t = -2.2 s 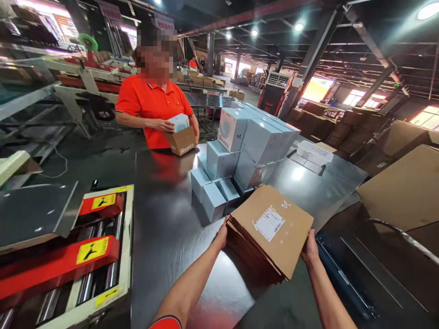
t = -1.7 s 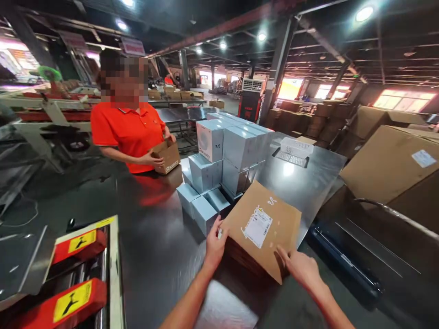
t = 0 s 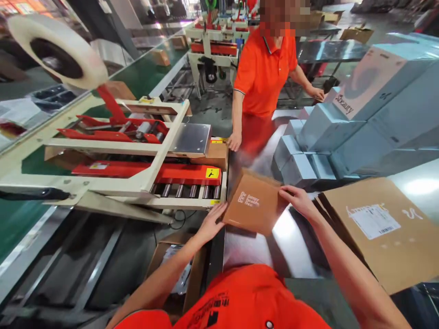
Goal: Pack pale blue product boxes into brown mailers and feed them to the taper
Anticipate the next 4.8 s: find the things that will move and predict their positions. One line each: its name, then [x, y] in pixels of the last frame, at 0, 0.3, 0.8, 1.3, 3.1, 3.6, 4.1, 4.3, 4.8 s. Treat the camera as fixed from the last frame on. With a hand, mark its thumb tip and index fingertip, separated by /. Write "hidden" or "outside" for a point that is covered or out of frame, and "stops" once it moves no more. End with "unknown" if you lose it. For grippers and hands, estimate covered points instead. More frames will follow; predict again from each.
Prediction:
brown cardboard mailer: [254, 202] [241, 211] [260, 202] [267, 204] hidden hidden hidden hidden hidden
pale blue product box: [298, 172] [298, 172] [285, 158] [265, 202] hidden hidden hidden hidden hidden
brown cardboard mailer: [384, 228] [384, 228] [384, 228] [384, 228] [335, 227] [284, 203] [261, 218] [256, 233] [241, 206]
left hand: [228, 221]/[227, 205] [217, 192]/[221, 188] [234, 187]/[237, 183] [251, 197]/[250, 201] [314, 208]/[309, 203] unknown
right hand: [272, 198]/[271, 199] [258, 202]/[257, 203] [288, 172]/[315, 149] [285, 205]/[291, 186] [400, 217]/[438, 208] [279, 220]/[304, 187] [298, 232]/[289, 231] [287, 206]/[281, 217] [256, 195]/[258, 200]

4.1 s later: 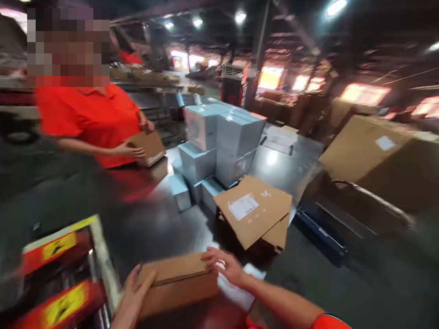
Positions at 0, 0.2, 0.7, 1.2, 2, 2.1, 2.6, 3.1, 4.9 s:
brown cardboard mailer: [177, 285] [180, 308] [131, 302] [162, 285] [176, 295] [176, 296] [172, 296] [184, 272] hidden
pale blue product box: [180, 192] [180, 192] [180, 192] [183, 211] [190, 259] [191, 261] [186, 267] [193, 278] hidden
brown cardboard mailer: [252, 208] [252, 208] [252, 208] [252, 208] [252, 208] [252, 208] [252, 208] [252, 208] [245, 228]
right hand: [211, 265]/[208, 269] [197, 244]/[200, 258] [147, 272]/[158, 272] unknown

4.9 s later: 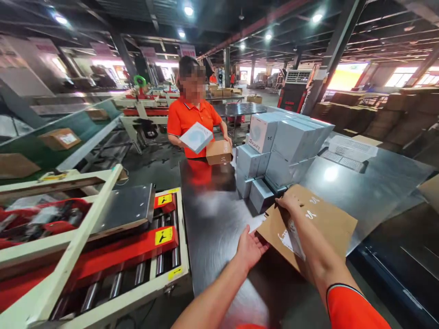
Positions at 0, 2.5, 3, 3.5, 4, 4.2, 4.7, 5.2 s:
brown cardboard mailer: [292, 238] [219, 268] [228, 254] [217, 211] [166, 205] [157, 208] hidden hidden
pale blue product box: [261, 196] [232, 236] [230, 265] hidden hidden hidden hidden hidden
brown cardboard mailer: [326, 219] [326, 219] [326, 219] [326, 219] [326, 219] [326, 219] [296, 216] [223, 229]
left hand: [253, 223]/[262, 226] [187, 242]/[192, 242] [226, 262]/[221, 242] [193, 237]/[191, 223] [208, 275]/[210, 262] [227, 250]/[228, 240] [259, 217]/[259, 211] [192, 227]/[196, 221]
right hand: [273, 195]/[281, 194] [245, 245]/[252, 210] [241, 255]/[234, 242] [230, 225]/[232, 208] [183, 214]/[183, 193] [202, 208]/[206, 189] [296, 182]/[304, 174] [229, 228]/[236, 204]

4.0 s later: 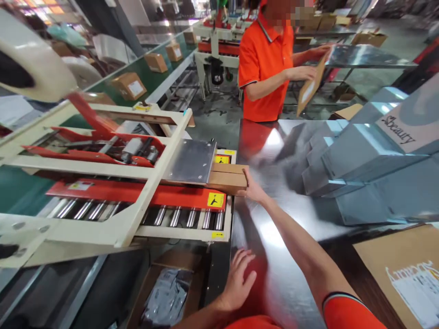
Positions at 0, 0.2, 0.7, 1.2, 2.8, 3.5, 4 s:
brown cardboard mailer: [408, 283] [408, 283] [384, 261] [269, 219] hidden [270, 229] [273, 235]
pale blue product box: hidden hidden hidden hidden outside [288, 270] hidden
left hand: [251, 273]/[255, 259] [281, 265]/[283, 250] [375, 285]/[375, 271] [260, 241]/[262, 225] unknown
right hand: [239, 193]/[244, 169] [266, 202]/[276, 179] outside [298, 249]/[317, 222] outside [307, 276]/[310, 243] unknown

